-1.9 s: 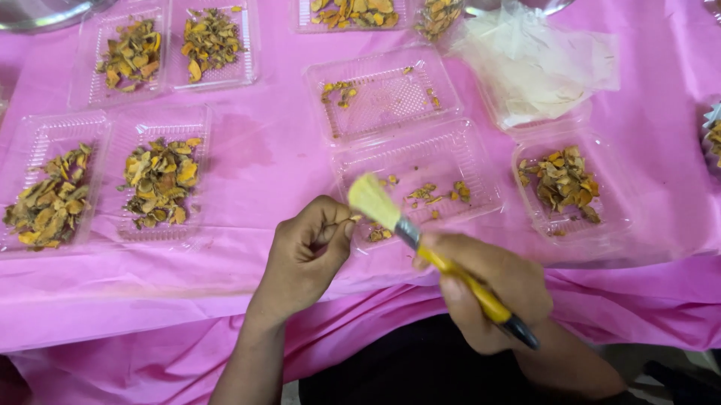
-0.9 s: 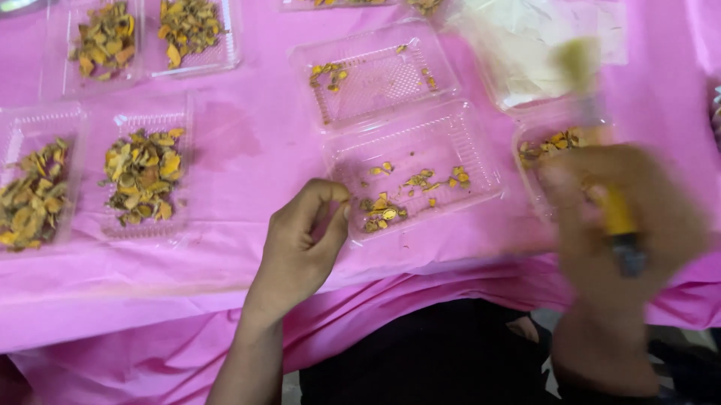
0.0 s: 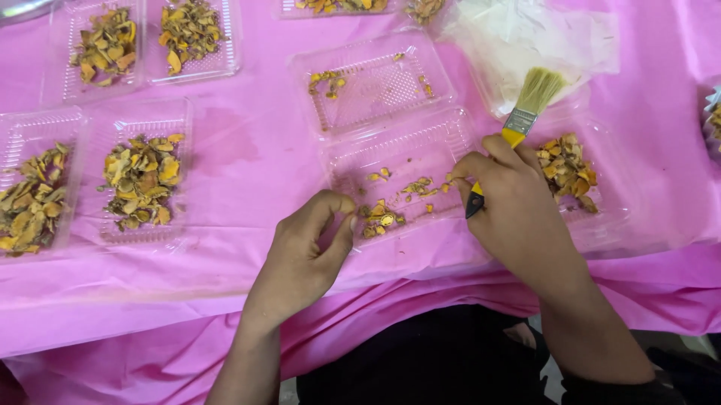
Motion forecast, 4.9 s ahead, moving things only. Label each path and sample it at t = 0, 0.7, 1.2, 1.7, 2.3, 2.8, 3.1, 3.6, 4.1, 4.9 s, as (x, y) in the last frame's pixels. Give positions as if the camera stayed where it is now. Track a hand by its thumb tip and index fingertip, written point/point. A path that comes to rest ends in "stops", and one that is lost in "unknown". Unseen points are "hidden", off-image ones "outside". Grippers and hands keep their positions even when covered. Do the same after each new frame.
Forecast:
yellow-handled paintbrush: (510, 136) (394, 182) (428, 264) (410, 271) (446, 230) (462, 189) (492, 210) (438, 230) (459, 207) (468, 204)
small dried turmeric piece: (451, 178) (340, 216) (345, 215) hidden hidden hidden hidden hidden hidden hidden
bunch of dried turmeric bits: (380, 217) (380, 217) (380, 217) (380, 217) (380, 217) (380, 217) (380, 217) (378, 212) (379, 210) (373, 199)
left hand: (354, 221)/(355, 225) (350, 227)/(350, 237) (348, 223)/(348, 236) (344, 225)/(356, 228) (336, 212)/(333, 235) (351, 215)/(348, 210) (350, 216)/(351, 212) (346, 218)/(353, 215) (391, 225)/(370, 218) (391, 234)/(385, 190)
right hand: (476, 193)/(458, 186) (349, 215)/(348, 210) (466, 328)/(433, 256) (432, 316)/(406, 278) (469, 259)/(448, 240) (460, 215)/(441, 170) (477, 206)/(468, 206) (425, 236)/(417, 237) (470, 215)/(448, 200) (478, 196)/(457, 191)

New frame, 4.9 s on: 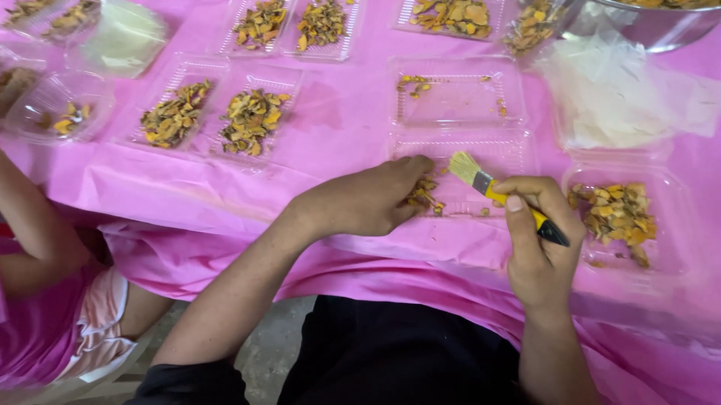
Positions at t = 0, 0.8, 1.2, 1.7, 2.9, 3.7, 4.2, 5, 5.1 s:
yellow-handled paintbrush: (504, 197) (508, 195) (556, 191) (511, 201) (521, 211) (491, 195) (494, 157) (505, 180) (506, 182)
bunch of dried turmeric bits: (422, 191) (427, 188) (434, 157) (450, 140) hidden hidden hidden hidden hidden
left hand: (427, 211)/(435, 176) (408, 198)/(419, 185) (448, 137)/(451, 149) (465, 118)/(469, 128) outside/(711, 194) (410, 161)/(412, 157) (402, 169)/(409, 160) (397, 203)/(446, 195) (380, 205)/(448, 192)
right hand: (514, 190)/(497, 184) (511, 198)/(494, 186) (593, 217)/(578, 192) (534, 211)/(516, 193) (521, 201)/(511, 217) (473, 189)/(470, 197) (489, 156)/(477, 157) (504, 188)/(495, 169) (507, 192)/(496, 172)

